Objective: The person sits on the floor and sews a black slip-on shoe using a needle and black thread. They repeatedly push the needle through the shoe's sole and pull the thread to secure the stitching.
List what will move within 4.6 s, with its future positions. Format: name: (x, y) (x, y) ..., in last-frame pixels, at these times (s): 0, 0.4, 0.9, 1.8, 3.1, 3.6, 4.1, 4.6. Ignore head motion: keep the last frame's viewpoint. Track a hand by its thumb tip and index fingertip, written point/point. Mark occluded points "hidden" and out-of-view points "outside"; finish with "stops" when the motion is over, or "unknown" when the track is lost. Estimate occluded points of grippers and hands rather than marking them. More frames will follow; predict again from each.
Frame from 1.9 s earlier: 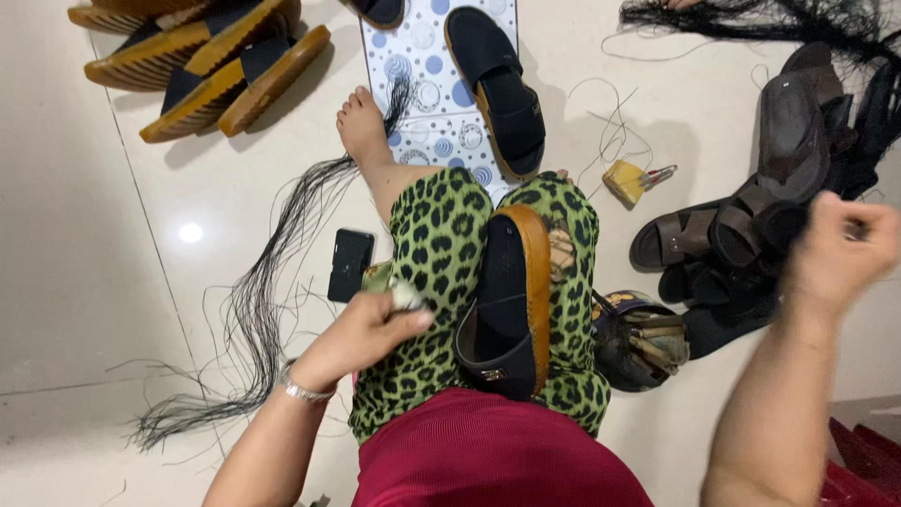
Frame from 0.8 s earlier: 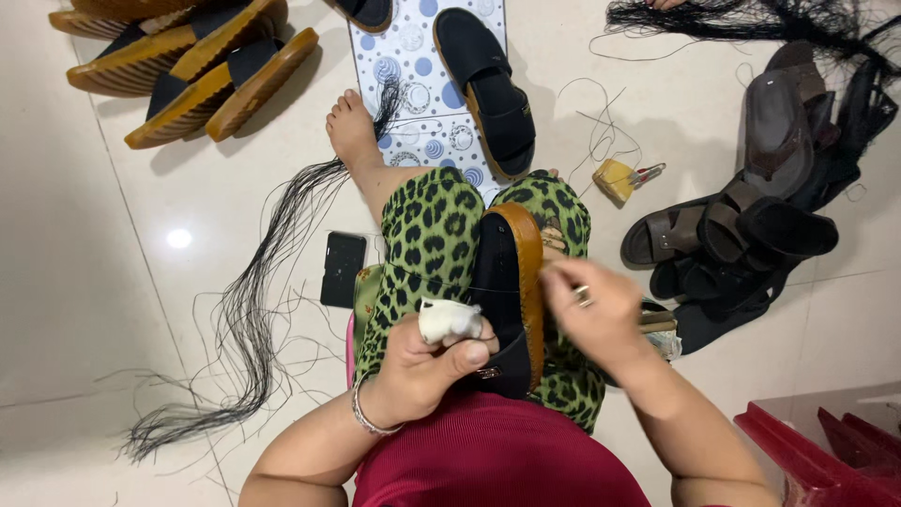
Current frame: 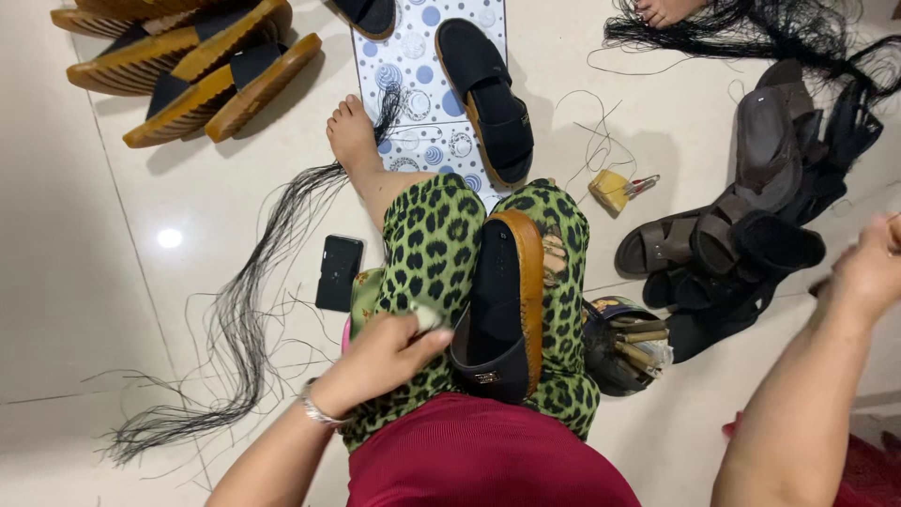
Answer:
sewing needle (hooked awl): hidden hidden hidden (561, 299) hidden (535, 333) (591, 284) (651, 231)
black sewing thread strand: hidden hidden hidden (507, 300) hidden hidden hidden (494, 268)
left hand: (447, 338)/(421, 357) (457, 213)/(480, 202) (438, 212)/(431, 185) (522, 322)/(509, 221) (536, 317)/(521, 270) (525, 305)/(515, 298) (466, 261)/(497, 247) (428, 178)/(443, 181)
right hand: (876, 220)/(879, 225) (554, 324)/(540, 313) (611, 265)/(588, 299) (572, 315)/(541, 298) (589, 295)/(572, 299) (535, 306)/(528, 295) (591, 272)/(596, 251) (626, 230)/(626, 270)

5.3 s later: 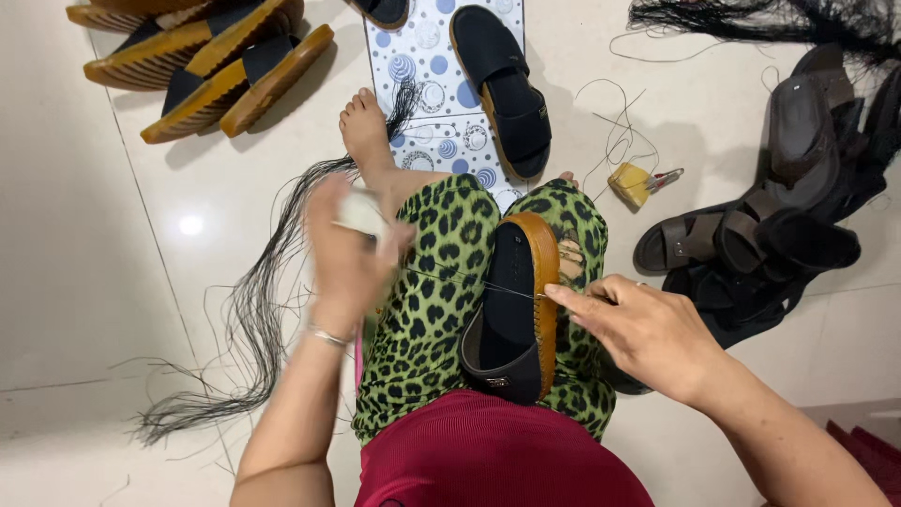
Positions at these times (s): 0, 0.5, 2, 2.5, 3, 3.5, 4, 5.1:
sewing needle (hooked awl): (570, 299) (533, 288) (623, 297) hidden hidden hidden hidden (539, 287)
black sewing thread strand: (493, 286) (514, 292) hidden hidden hidden hidden (497, 289) (522, 294)
left hand: (392, 233)/(360, 192) (535, 314)/(525, 230) (517, 298)/(508, 293) (501, 333)/(533, 293) (368, 249)/(399, 255) (340, 140)/(358, 154) (236, 204)/(235, 223) (538, 352)/(538, 336)
right hand: (587, 322)/(552, 289) (542, 296)/(544, 280) (610, 308)/(592, 298) (541, 303)/(537, 299) (629, 278)/(634, 240) (611, 251)/(595, 291) (617, 318)/(597, 267) (561, 297)/(551, 262)

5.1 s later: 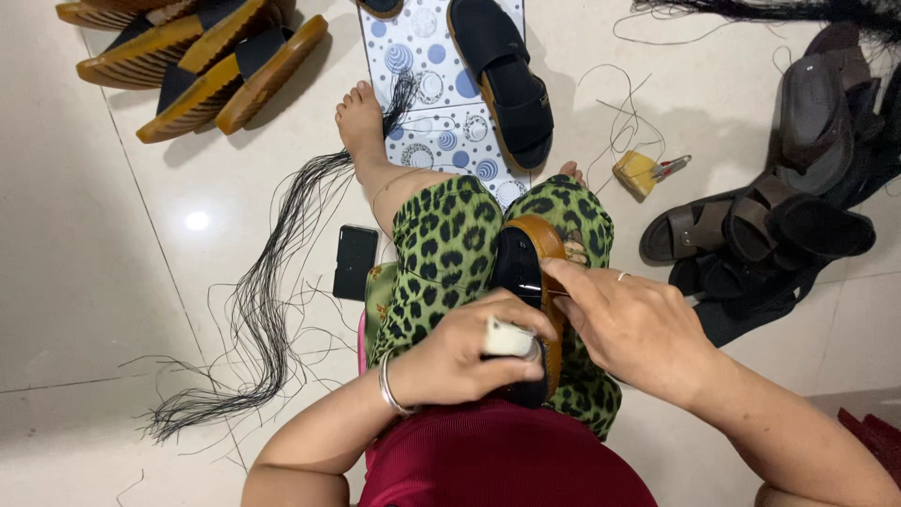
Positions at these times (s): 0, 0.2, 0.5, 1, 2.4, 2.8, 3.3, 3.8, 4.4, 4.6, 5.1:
black slip-on shoe with tan sole: (527, 303) (521, 311) (564, 302) (538, 298) (543, 288) (542, 302) (541, 301) (537, 303) (533, 288) stops
sewing needle (hooked awl): (538, 290) (534, 290) (547, 280) (568, 264) (590, 286) (591, 297) (654, 308) (637, 297) (581, 292) (587, 287) (605, 290)
black sewing thread strand: (521, 299) (518, 295) (557, 290) (530, 267) (541, 285) hidden hidden hidden hidden hidden hidden
left hand: (538, 358)/(537, 341) (519, 300)/(521, 291) (441, 261)/(439, 231) (539, 371)/(509, 354) (507, 262)/(518, 244) (538, 295)/(513, 296) (530, 297)/(521, 272) (548, 288)/(521, 274) (536, 276)/(509, 273) (537, 273)/(510, 275) (520, 283)/(495, 279)
right hand: (561, 301)/(550, 265) (561, 302)/(547, 271) (658, 305)/(604, 270) (598, 272)/(562, 252) (618, 296)/(584, 266) (626, 313)/(571, 277) (616, 312)/(614, 290) (604, 280)/(609, 278) (549, 280)/(565, 273) (556, 273)/(566, 283) (577, 277)/(579, 287)

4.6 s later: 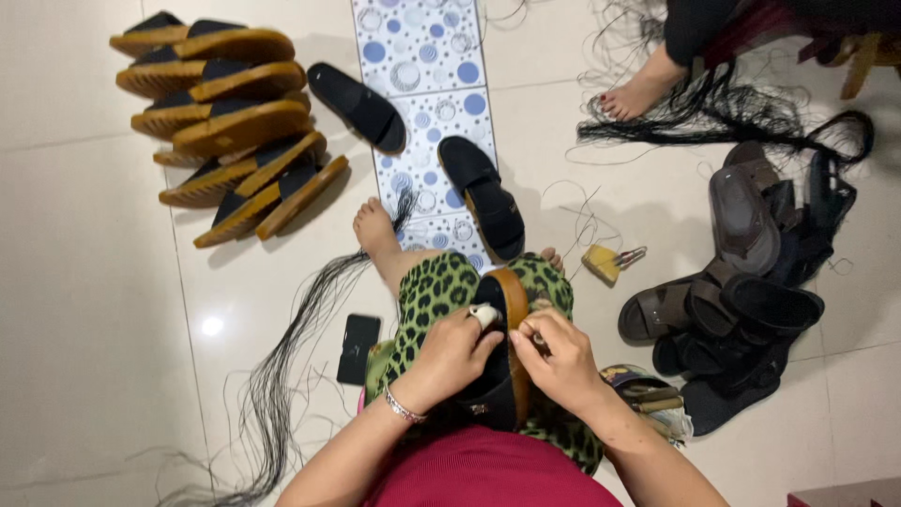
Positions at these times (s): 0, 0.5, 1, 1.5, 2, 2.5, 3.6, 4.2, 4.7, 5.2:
sewing needle (hooked awl): (538, 341) (552, 343) (569, 346) (551, 334) (523, 359) hidden (539, 330) (523, 323) (523, 326) (627, 345)
black sewing thread strand: hidden hidden (530, 346) hidden hidden hidden (480, 334) hidden hidden hidden
left hand: (500, 332)/(481, 336) (485, 339)/(468, 338) (490, 344)/(470, 348) (467, 328)/(457, 325) (491, 338)/(501, 315) (445, 320)/(467, 317) (278, 284)/(259, 290) (518, 349)/(502, 269) (502, 351)/(512, 337) (485, 319)/(483, 310)
right hand: (513, 331)/(522, 338) (530, 333)/(533, 341) (554, 345)/(549, 359) (530, 329)/(524, 339) (508, 344)/(501, 338) (638, 301)/(654, 272) (554, 341)/(536, 320) (559, 338)/(531, 316) (542, 334)/(522, 297) (612, 349)/(586, 313)

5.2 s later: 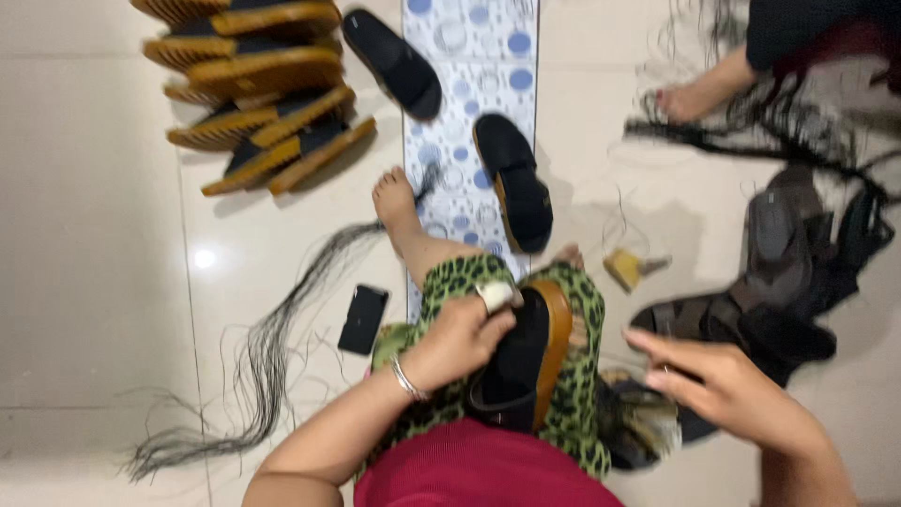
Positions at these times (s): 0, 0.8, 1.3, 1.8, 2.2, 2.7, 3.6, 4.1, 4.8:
sewing needle (hooked awl): (662, 370) hidden hidden (635, 359) (571, 344) (572, 339) (547, 327) (550, 326) hidden
black sewing thread strand: hidden hidden hidden hidden (494, 327) (531, 333) (520, 381) (534, 333) hidden
left hand: (517, 325)/(515, 314) (474, 342)/(479, 340) (424, 180)/(461, 181) (538, 366)/(538, 321) (308, 253)/(306, 246) (546, 357)/(533, 285) (503, 375)/(504, 375) (520, 340)/(510, 328) (541, 345)/(538, 334)
right hand: (646, 372)/(621, 329) (762, 297)/(763, 287) (576, 356)/(567, 359) (605, 347)/(596, 349) (592, 368)/(566, 332) (604, 364)/(565, 332) (562, 341)/(562, 318) (561, 340)/(562, 317) (601, 353)/(578, 329)

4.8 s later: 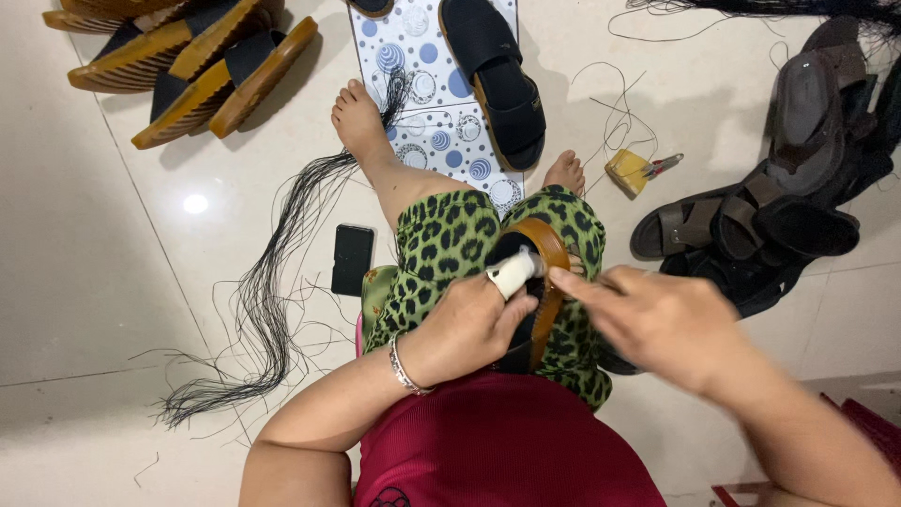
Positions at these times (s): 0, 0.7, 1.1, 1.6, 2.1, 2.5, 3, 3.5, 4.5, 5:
black slip-on shoe with tan sole: (525, 297) (517, 304) (517, 304) (517, 304) (517, 304) (517, 304) (516, 305) (530, 302) (517, 315) (517, 315)
sewing needle (hooked awl): hidden hidden hidden hidden hidden (576, 297) (543, 283) (553, 281) (579, 316) hidden
black sewing thread strand: hidden hidden hidden hidden (517, 280) (529, 295) hidden hidden hidden hidden
left hand: (531, 303)/(527, 289) (507, 311)/(488, 325) (479, 313)/(482, 323) (370, 107)/(419, 141) (264, 176)/(277, 212) (517, 278)/(493, 219) (543, 308)/(530, 254) (538, 296)/(529, 297) (514, 302)/(536, 263) (482, 223)/(525, 213)
right hand: (599, 306)/(572, 281) (548, 289)/(564, 300) (780, 220)/(799, 198) (620, 249)/(604, 296) (627, 302)/(614, 258) (603, 311)/(567, 295) (563, 293)/(562, 275) (578, 298)/(564, 276) (590, 287)/(588, 295) (577, 299)/(576, 259)

